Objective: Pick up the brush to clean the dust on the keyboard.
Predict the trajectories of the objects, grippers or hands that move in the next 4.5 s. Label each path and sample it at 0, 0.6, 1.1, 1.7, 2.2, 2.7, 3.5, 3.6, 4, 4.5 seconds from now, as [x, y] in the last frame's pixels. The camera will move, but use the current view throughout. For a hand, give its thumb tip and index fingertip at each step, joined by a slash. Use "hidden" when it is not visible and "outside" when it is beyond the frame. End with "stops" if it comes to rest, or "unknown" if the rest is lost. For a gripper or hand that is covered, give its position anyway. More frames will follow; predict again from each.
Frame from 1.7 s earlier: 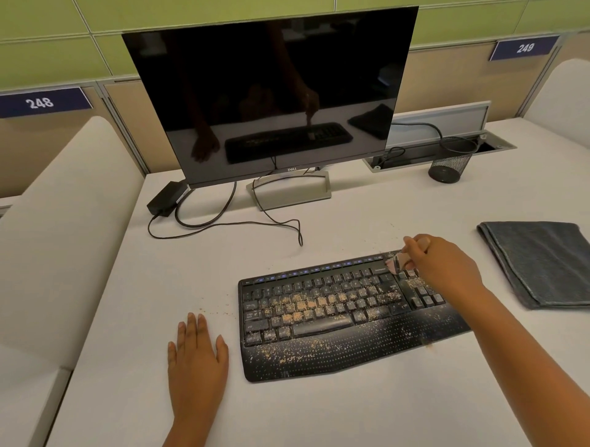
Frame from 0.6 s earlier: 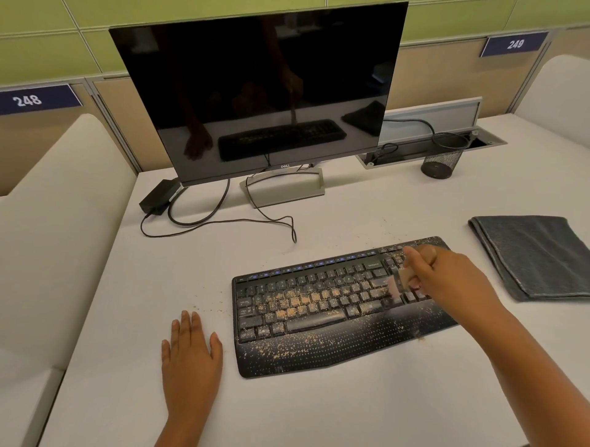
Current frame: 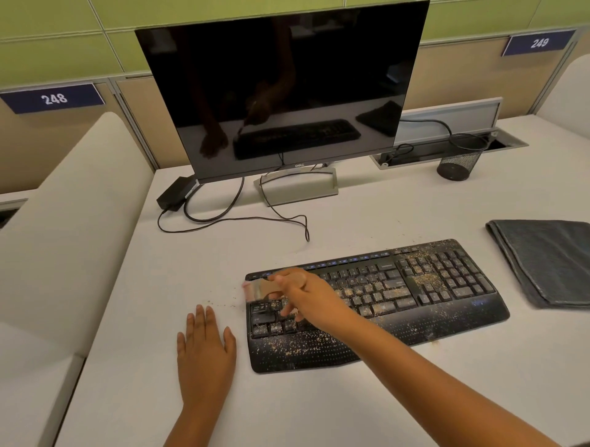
small wooden-handled brush: [267, 287] [260, 284] [273, 283] [270, 277] [270, 280] [250, 277] [277, 277] [276, 273] [277, 274] [269, 271]
right hand: [274, 277]/[266, 279] [259, 265]/[267, 287] [268, 260]/[275, 278] [261, 247]/[272, 267] [261, 244]/[272, 266] [240, 263]/[250, 274] [266, 244]/[284, 268] [268, 244]/[285, 268] [268, 260]/[279, 270] [266, 259]/[273, 265]

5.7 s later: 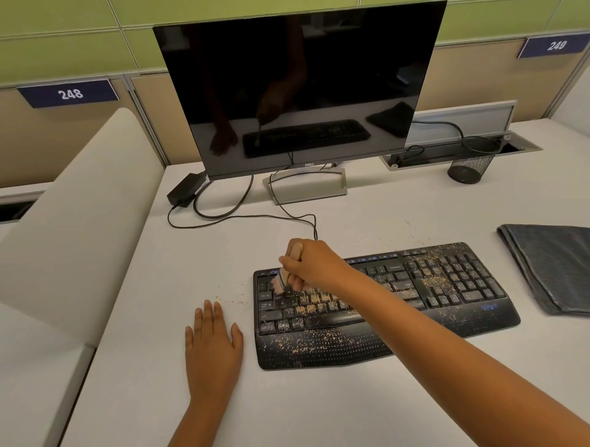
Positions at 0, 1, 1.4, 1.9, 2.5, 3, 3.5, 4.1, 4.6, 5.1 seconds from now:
small wooden-handled brush: [286, 271] [299, 273] [300, 281] [304, 266] [308, 267] [312, 274] [313, 263] [315, 268] [303, 274] [320, 274]
right hand: [282, 258]/[287, 267] [287, 255]/[299, 267] [290, 254]/[298, 268] [294, 248]/[306, 262] [297, 244]/[309, 259] [303, 249]/[314, 265] [306, 240]/[319, 258] [303, 245]/[318, 264] [290, 265]/[298, 274] [316, 263]/[325, 267]

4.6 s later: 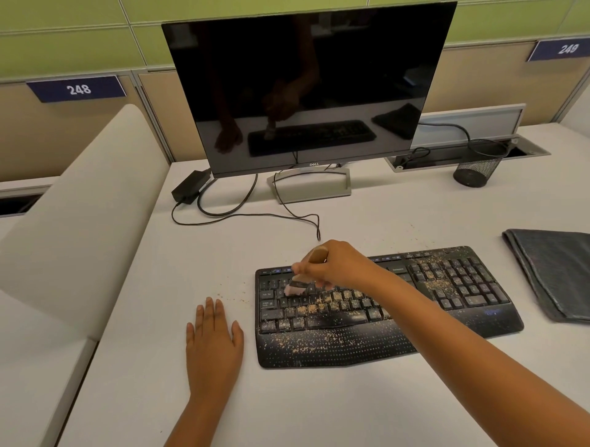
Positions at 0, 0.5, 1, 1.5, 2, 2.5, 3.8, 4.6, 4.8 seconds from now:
small wooden-handled brush: [305, 274] [322, 274] [344, 272] [345, 280] [346, 275] [342, 283] [389, 266] [396, 263] [396, 266]
right hand: [292, 264]/[300, 274] [318, 263]/[327, 267] [335, 259]/[344, 260] [335, 266]/[342, 274] [340, 267]/[354, 289] [333, 276]/[348, 291] [379, 256]/[389, 267] [389, 248]/[396, 261] [387, 250]/[395, 261]

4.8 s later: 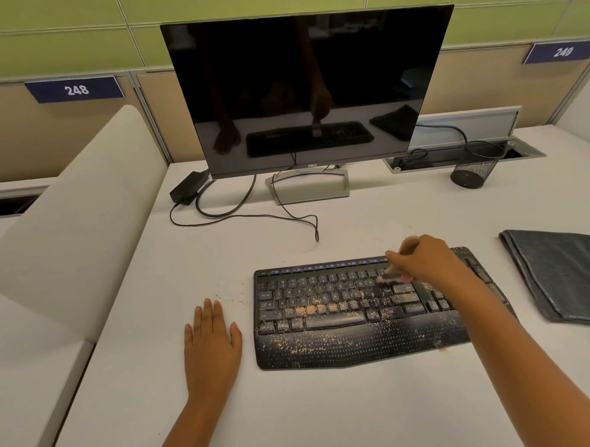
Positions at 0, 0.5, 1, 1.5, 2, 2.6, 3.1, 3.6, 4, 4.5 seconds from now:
small wooden-handled brush: [395, 267] [402, 265] [413, 270] [424, 274] [421, 271] [420, 277] [398, 275] [400, 272] [423, 272] [418, 278]
right hand: [385, 251]/[393, 262] [398, 255]/[403, 265] [412, 255]/[416, 270] [417, 263]/[421, 277] [411, 261]/[414, 274] [414, 255]/[417, 274] [387, 261]/[392, 277] [391, 257]/[394, 273] [420, 257]/[423, 276] [411, 263]/[416, 274]

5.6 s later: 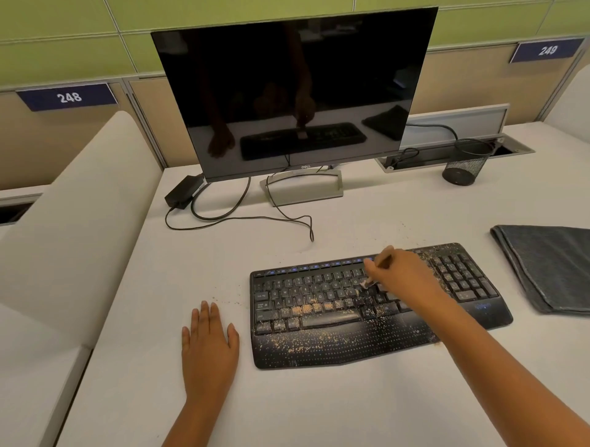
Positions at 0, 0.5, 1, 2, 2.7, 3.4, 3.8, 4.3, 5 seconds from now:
small wooden-handled brush: [375, 269] [367, 256] [369, 260] [367, 267] [367, 270] [372, 263] [372, 267] [362, 266] [364, 262]
right hand: [364, 256]/[370, 275] [355, 239]/[364, 260] [357, 242]/[366, 265] [351, 245]/[364, 273] [350, 250]/[363, 274] [359, 248]/[367, 269] [358, 253]/[366, 273] [346, 247]/[360, 269] [347, 242]/[362, 269]

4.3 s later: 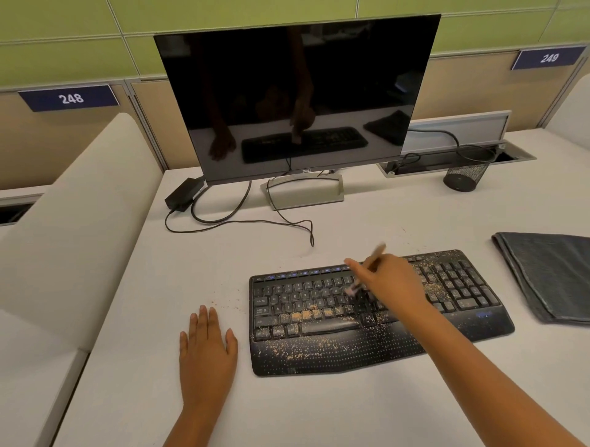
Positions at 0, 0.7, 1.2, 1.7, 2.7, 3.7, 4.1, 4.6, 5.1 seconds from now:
small wooden-handled brush: [363, 272] [365, 268] [361, 264] [360, 259] [351, 261] [348, 272] [346, 278] [332, 277] [327, 262]
right hand: [347, 252]/[361, 275] [349, 248]/[363, 275] [343, 252]/[358, 278] [342, 245]/[348, 265] [340, 248]/[340, 261] [336, 254]/[343, 273] [328, 258]/[338, 279] [318, 262]/[326, 287] [316, 253]/[320, 264]

